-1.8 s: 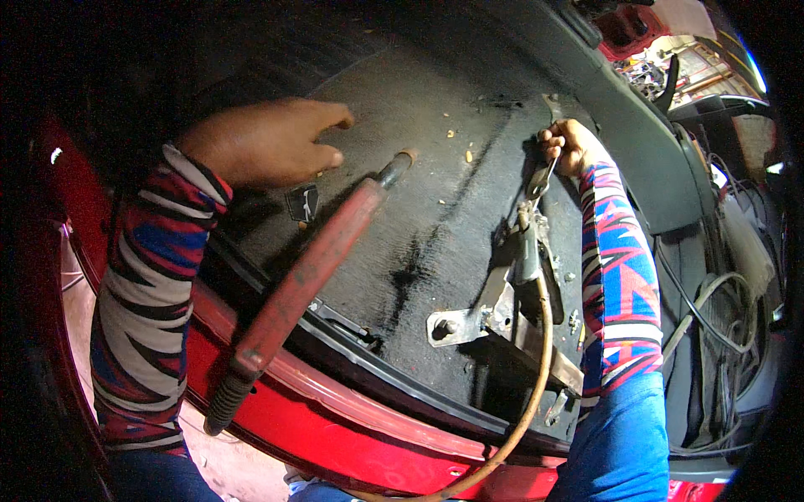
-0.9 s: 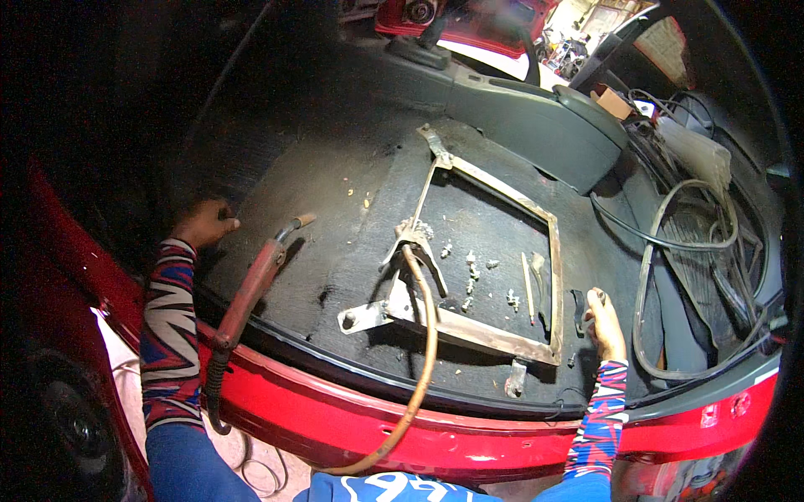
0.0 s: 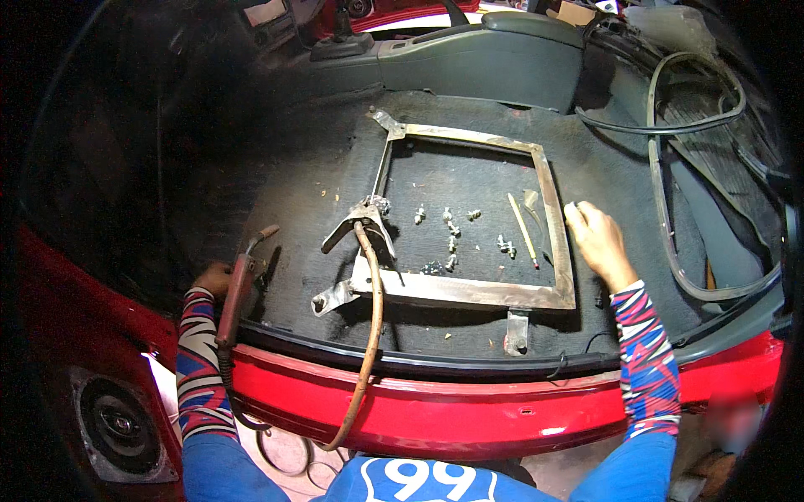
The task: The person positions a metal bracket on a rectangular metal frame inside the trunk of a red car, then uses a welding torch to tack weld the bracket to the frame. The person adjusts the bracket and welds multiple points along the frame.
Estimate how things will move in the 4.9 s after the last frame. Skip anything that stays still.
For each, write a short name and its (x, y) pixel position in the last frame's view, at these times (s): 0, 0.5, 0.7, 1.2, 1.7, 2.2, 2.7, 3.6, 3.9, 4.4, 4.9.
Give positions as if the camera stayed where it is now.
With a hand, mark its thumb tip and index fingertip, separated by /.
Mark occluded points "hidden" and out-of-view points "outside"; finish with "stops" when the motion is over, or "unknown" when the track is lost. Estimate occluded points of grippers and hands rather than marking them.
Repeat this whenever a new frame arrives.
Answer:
small metal wrench: (582, 219) (570, 235) (569, 235) (572, 236) (574, 238) (572, 239) (571, 237) (548, 335) (557, 312) (543, 329) (554, 337)
left hand: (243, 277)/(233, 275) (233, 278)/(231, 274) (224, 276)/(225, 268) (234, 277)/(228, 276) (243, 279)/(231, 278) (239, 279)/(228, 279) (233, 271)/(232, 270) (233, 274)/(231, 271) (229, 274)/(226, 270) (222, 278)/(220, 269) (220, 274)/(219, 268)
right hand: (569, 209)/(577, 220) (554, 240)/(567, 250) (549, 248)/(567, 253) (551, 249)/(567, 249) (550, 251)/(560, 248) (551, 252)/(559, 247) (548, 253)/(562, 248) (546, 337)/(545, 332) (526, 347)/(538, 327) (527, 343)/(554, 325) (547, 334)/(567, 337)

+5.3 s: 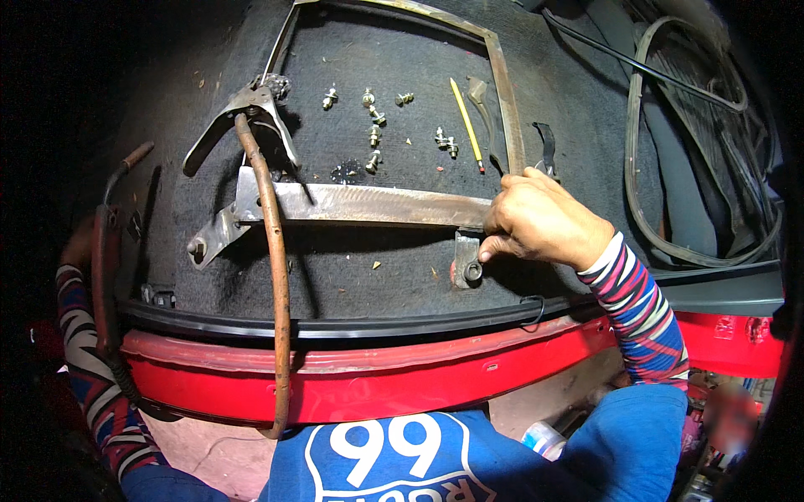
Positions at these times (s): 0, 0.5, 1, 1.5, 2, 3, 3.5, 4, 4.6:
small metal wrench: (505, 226) (506, 231) (506, 273) (502, 256) (499, 248) (506, 270) (549, 193) (497, 260) (499, 255)
left hand: (98, 223)/(97, 213) (105, 225)/(100, 218) (116, 220)/(109, 211) (111, 221)/(109, 216) (111, 217)/(106, 215) (113, 222)/(112, 212) (113, 221)/(110, 214) (103, 222)/(105, 218) (101, 225)/(101, 217)
right hand: (486, 254)/(504, 234) (485, 260)/(507, 241) (498, 266)/(515, 272) (499, 252)/(515, 245) (490, 257)/(504, 243) (501, 263)/(517, 270) (523, 208)/(547, 213) (501, 261)/(510, 251) (498, 252)/(518, 251)

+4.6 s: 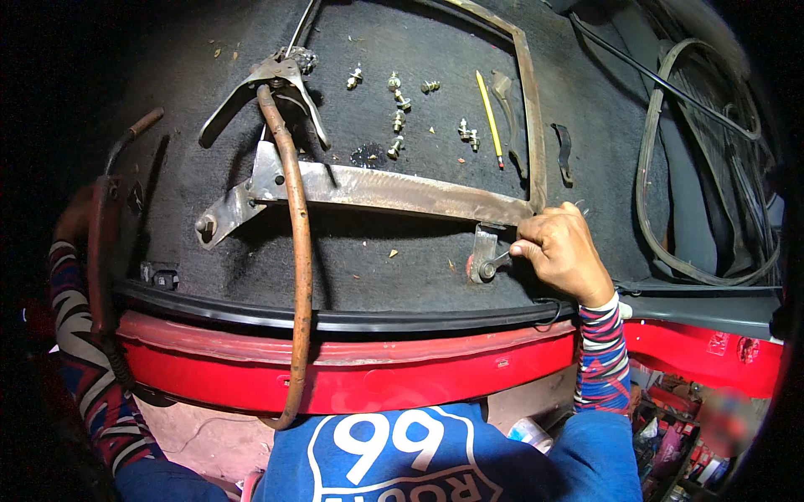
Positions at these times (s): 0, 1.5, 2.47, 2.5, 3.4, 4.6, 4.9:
red-handled welding torch: (103, 243) (103, 243) (103, 243) (103, 243) (103, 243) (102, 216) (107, 215)
small metal wrench: (513, 252) (562, 193) hidden hidden hidden hidden hidden
rectangular metal frame: (411, 100) (411, 100) (412, 92) (413, 92) (414, 93) (407, 83) (407, 84)
left hand: (99, 197)/(99, 189) (104, 198)/(102, 187) (113, 177)/(117, 186) (112, 177)/(117, 184) (103, 175)/(108, 182) (116, 235)/(107, 226) (117, 235)/(109, 232)
right hand: (513, 249)/(531, 249) (558, 202)/(568, 205) (531, 137)/(530, 159) (527, 137)/(528, 161) (526, 142)/(523, 173) (521, 134)/(517, 164) (523, 136)/(516, 164)

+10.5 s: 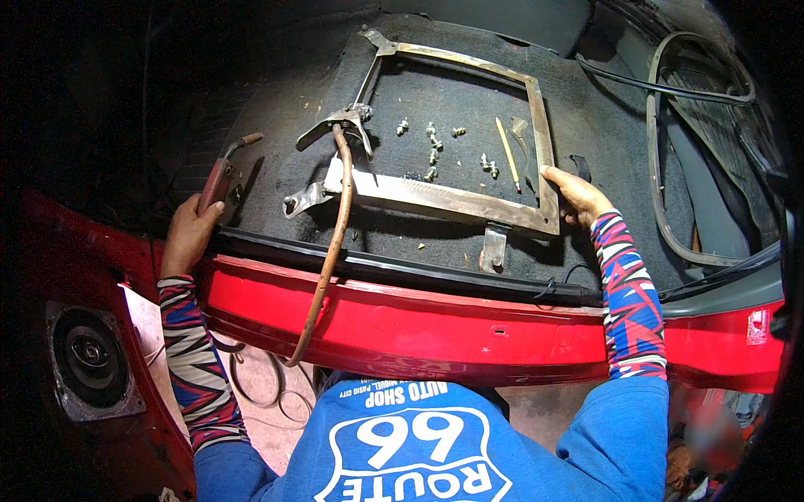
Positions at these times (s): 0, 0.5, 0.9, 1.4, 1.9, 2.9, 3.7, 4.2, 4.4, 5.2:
red-handled welding torch: (215, 188) (215, 188) (214, 188) (214, 188) (195, 195) (395, 277) (416, 286) stops
rectangular metal frame: (447, 133) (448, 133) (448, 133) (448, 134) (452, 134) (455, 132) (458, 143) (469, 129) stops
left hand: (219, 203)/(212, 203) (218, 204)/(213, 204) (219, 204)/(214, 205) (218, 204)/(213, 205) (207, 218)/(200, 199) (392, 314)/(384, 285) (400, 321)/(380, 312) (407, 334)/(386, 309) (401, 343)/(389, 306) (396, 326)/(396, 294)
right hand: (541, 165)/(536, 190) (541, 163)/(539, 191) (542, 169)/(540, 194) (542, 169)/(540, 193) (537, 168)/(536, 193) (535, 165)/(534, 191) (549, 164)/(545, 177) (563, 162)/(557, 177) (565, 165)/(560, 180) (568, 165)/(562, 181)

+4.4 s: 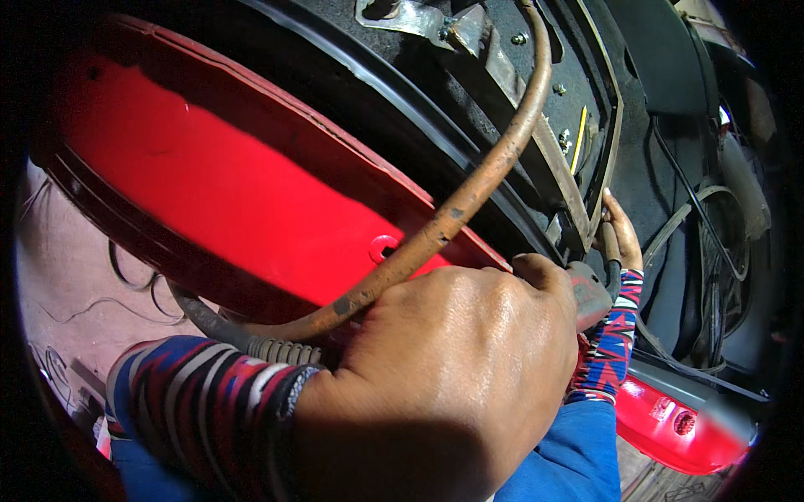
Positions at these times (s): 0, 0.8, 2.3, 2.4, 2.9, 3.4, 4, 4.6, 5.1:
red-handled welding torch: (587, 299) (589, 302) outside outside outside outside (562, 261) (556, 269) (547, 265)
left hand: (526, 367)/(513, 297) (530, 342)/(516, 276) outside outside outside (636, 15)/outside (555, 322)/(524, 268) (543, 322)/(522, 272) (532, 318)/(515, 264)
right hand: (605, 190)/(588, 194) (607, 193)/(589, 197) (590, 186)/(577, 190) stops

